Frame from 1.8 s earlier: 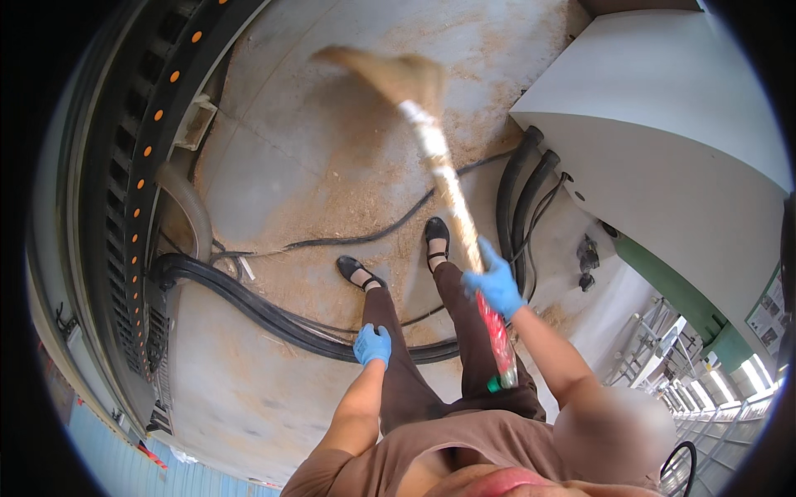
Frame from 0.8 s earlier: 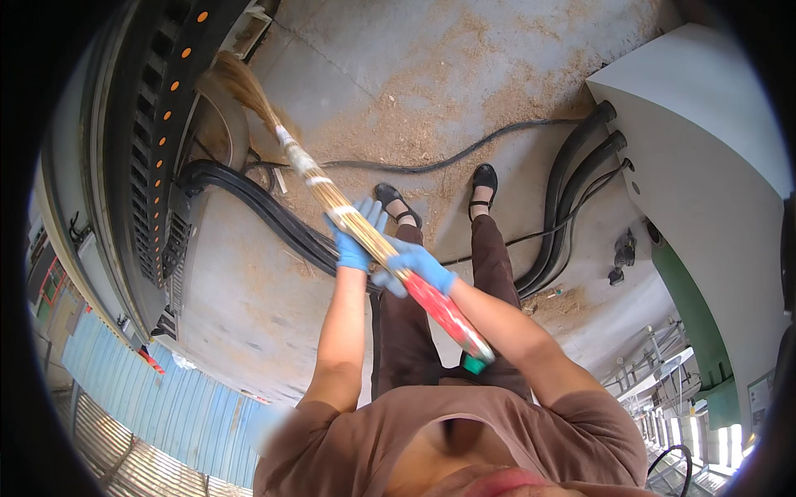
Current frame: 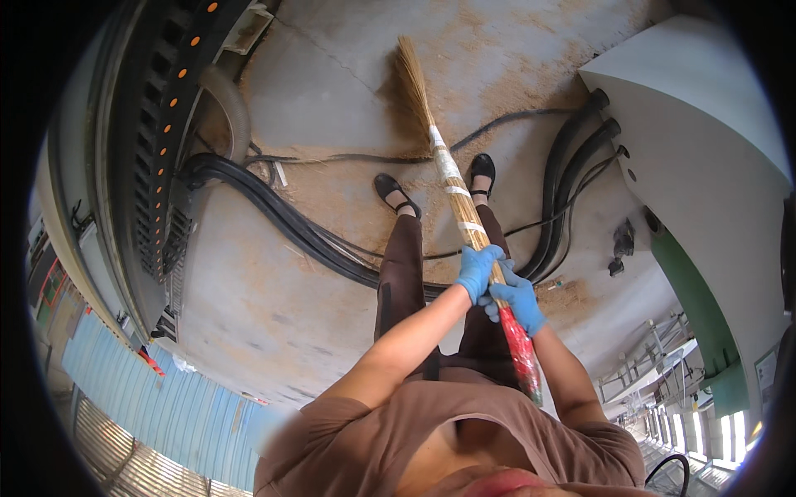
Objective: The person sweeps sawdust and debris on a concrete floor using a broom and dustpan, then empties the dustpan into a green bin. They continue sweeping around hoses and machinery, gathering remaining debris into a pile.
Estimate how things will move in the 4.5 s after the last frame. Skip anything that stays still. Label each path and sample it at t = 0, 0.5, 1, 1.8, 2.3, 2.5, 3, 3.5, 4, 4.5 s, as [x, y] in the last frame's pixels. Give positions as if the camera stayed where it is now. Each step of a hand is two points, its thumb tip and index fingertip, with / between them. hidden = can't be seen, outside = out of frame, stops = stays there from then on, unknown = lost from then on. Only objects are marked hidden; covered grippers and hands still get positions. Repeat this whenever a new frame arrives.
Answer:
straw broom with red-wrapped handle: [455, 186] [459, 193] [576, 122] [466, 160] [532, 63] [562, 43] [532, 165] [518, 132] [519, 193] [488, 295]
black power cable: [404, 159] [404, 159] [404, 159] [404, 159] [404, 159] [404, 159] [404, 159] [404, 159] [404, 159] [427, 169]
left hand: [496, 247]/[492, 248] [500, 225]/[491, 227] [594, 156]/[593, 159] [476, 194]/[467, 199] [530, 86]/[516, 82] [555, 73]/[542, 66] [535, 230]/[507, 203] [500, 176]/[484, 147] [510, 258]/[496, 225] [430, 183]/[428, 170]
right hand: [491, 287]/[484, 271] [502, 256]/[495, 246] [595, 195]/[589, 178] [475, 270]/[488, 245] [511, 135]/[519, 119] [537, 125]/[541, 107] [522, 293]/[525, 269] [488, 228]/[472, 219] [478, 286]/[503, 266] [469, 375]/[486, 363]

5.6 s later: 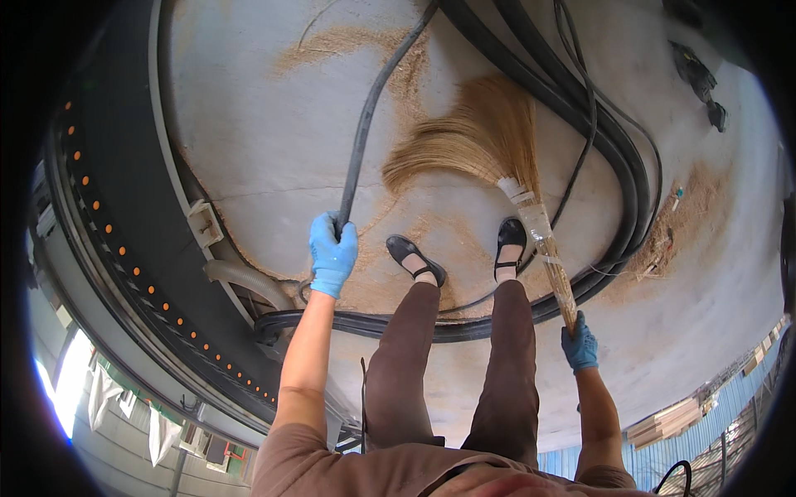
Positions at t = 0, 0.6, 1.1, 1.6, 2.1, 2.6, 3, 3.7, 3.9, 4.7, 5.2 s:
straw broom with red-wrapped handle: [544, 242] [481, 165] [403, 107] [510, 267] [305, 73] [418, 203] [297, 96] [564, 291] [601, 299] [322, 266] [286, 266]
black power cable: [342, 221] [353, 223] [356, 225] [368, 224] [352, 219] [384, 211] [382, 214] [430, 185] [422, 198] stops
left hand: [348, 225]/[342, 222] [356, 228]/[349, 224] [352, 229]/[343, 223] [360, 228]/[351, 222] [344, 224]/[337, 219] [357, 225]/[350, 218] [353, 225]/[346, 216] [388, 222]/[370, 209] [395, 281]/[380, 266] [397, 398]/[395, 389] [346, 354]/[338, 347]
right hand: [564, 332]/[580, 312] [520, 246]/[533, 224] [448, 193]/[462, 166] [550, 346]/[563, 323] [337, 148]/[354, 124] [487, 272]/[491, 243] [338, 169]/[350, 144] [585, 401]/[603, 374] [602, 424]/[624, 395] [428, 339]/[424, 291] [327, 298]/[337, 285]

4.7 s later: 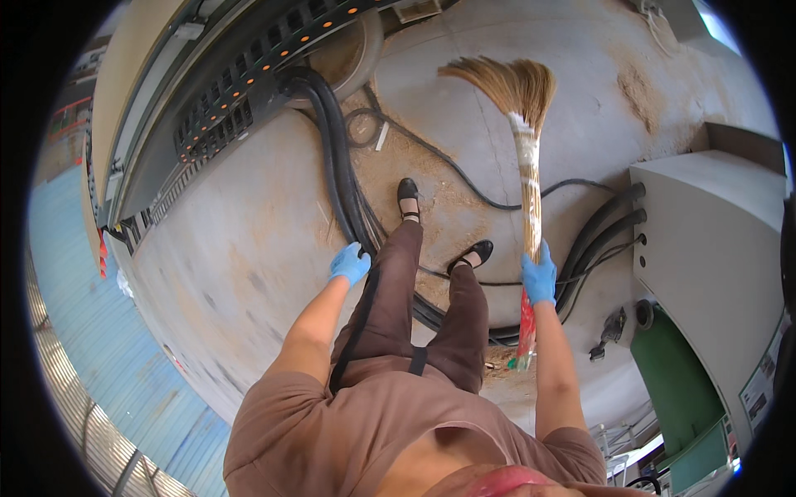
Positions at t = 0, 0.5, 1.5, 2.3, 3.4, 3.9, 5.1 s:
straw broom with red-wrapped handle: [530, 180] [465, 123] [479, 139] [446, 128] [470, 145] [491, 169] [425, 90]
black power cable: [479, 195] [479, 195] [479, 195] [405, 171] [409, 158] [433, 149] [403, 168]
left hand: [365, 255]/[357, 246] [356, 183]/[351, 172] [383, 114]/[372, 114] [378, 121]/[367, 122] [385, 107]/[380, 112] [392, 108]/[380, 106] [393, 115]/[389, 113]
right hand: [526, 257]/[540, 243] [463, 167]/[469, 171] [468, 189]/[474, 189] [449, 177]/[458, 169] [482, 188]/[488, 180] [500, 213]/[506, 206] [442, 130]/[444, 127]

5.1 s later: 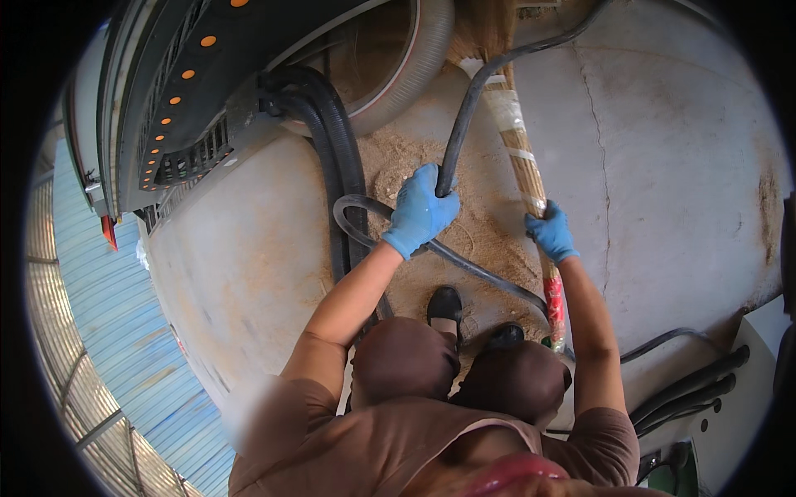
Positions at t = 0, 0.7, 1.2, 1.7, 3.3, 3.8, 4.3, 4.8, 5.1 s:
straw broom with red-wrapped handle: [515, 139] [475, 129] [471, 142] [531, 235] [546, 189] [534, 207] [447, 110] [483, 175] [520, 237]
black power cable: [454, 257] [456, 263] [466, 270] [466, 270] [473, 274] [467, 268] [464, 275] [471, 276] [471, 274]
left hand: [454, 193]/[446, 184] [458, 199]/[451, 194] [455, 198]/[448, 194] [454, 198]/[449, 190] [457, 200]/[451, 195] [464, 199]/[457, 193] [467, 209]/[460, 199] [461, 203]/[454, 197] [461, 202]/[453, 195]
right hand: [531, 220]/[534, 214] [482, 197]/[492, 194] [513, 203]/[514, 191] [583, 307]/[585, 294] [564, 256]/[574, 255] [538, 282]/[551, 272] [463, 169]/[475, 164] [533, 246]/[541, 226] [563, 312]/[571, 289]

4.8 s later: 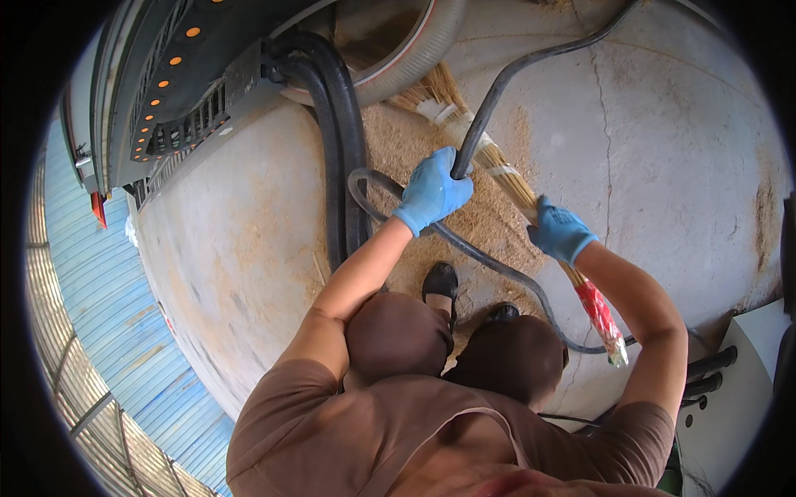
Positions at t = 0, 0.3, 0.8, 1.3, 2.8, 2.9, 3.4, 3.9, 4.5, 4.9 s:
straw broom with red-wrapped handle: [488, 153] [521, 217] [579, 269] [581, 205] [584, 194] stops
black power cable: [473, 252] [473, 251] [473, 245] [486, 215] stops
long thin wood strip: hidden hidden hidden hidden hidden [403, 9] [403, 9] [403, 9] [437, 53] [454, 78]
left hand: [467, 178]/[460, 172] [467, 177]/[459, 169] [474, 177]/[466, 171] [396, 40]/[396, 41] [390, 29]/[384, 27] [399, 79]/[397, 71] [447, 96]/[416, 71] [458, 56]/[439, 44] [465, 142]/[446, 112] [449, 135]/[439, 128]
right hand: [534, 227]/[543, 207] [561, 294]/[569, 272] [589, 346]/[600, 331] [576, 200]/[607, 180] [575, 174]/[600, 161] [572, 176]/[600, 161] [572, 176]/[600, 161] [574, 175]/[601, 162] [571, 174]/[599, 160] [572, 173]/[600, 155]

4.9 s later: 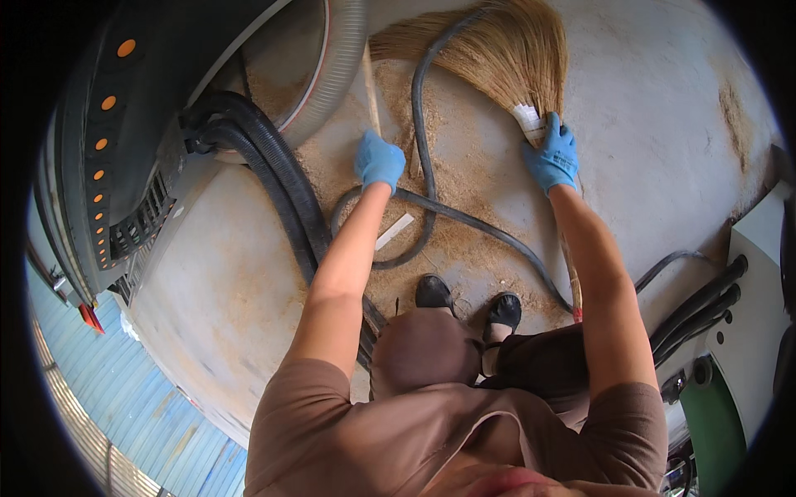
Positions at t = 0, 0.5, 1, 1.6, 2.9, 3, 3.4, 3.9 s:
straw broom with red-wrapped handle: [545, 155] [574, 198] [590, 230] [585, 220] [601, 238] [598, 232] [491, 148] [416, 125]
black power cable: [463, 217] [463, 217] [463, 217] [463, 217] [479, 226] [472, 230] [451, 243] [449, 250]
long thin wood strip: [371, 89] [502, 107] [434, 26] [411, 98] [686, 71] stops
short flat wood scrap: [365, 97] [365, 97] [365, 97] [387, 124] [672, 42] stops
left hand: [391, 146]/[379, 141] [419, 157]/[407, 153] [380, 153]/[372, 145] [402, 145]/[387, 145] [434, 148]/[422, 146] [432, 153]/[423, 151] [443, 148]/[429, 151] [445, 160]/[430, 156]
right hand: [528, 142]/[551, 114] [555, 172]/[575, 139] [572, 224]/[595, 193] [577, 226]/[597, 201] [587, 255]/[617, 225] [585, 252]/[612, 219] [488, 154]/[479, 119] [402, 128]/[395, 119]

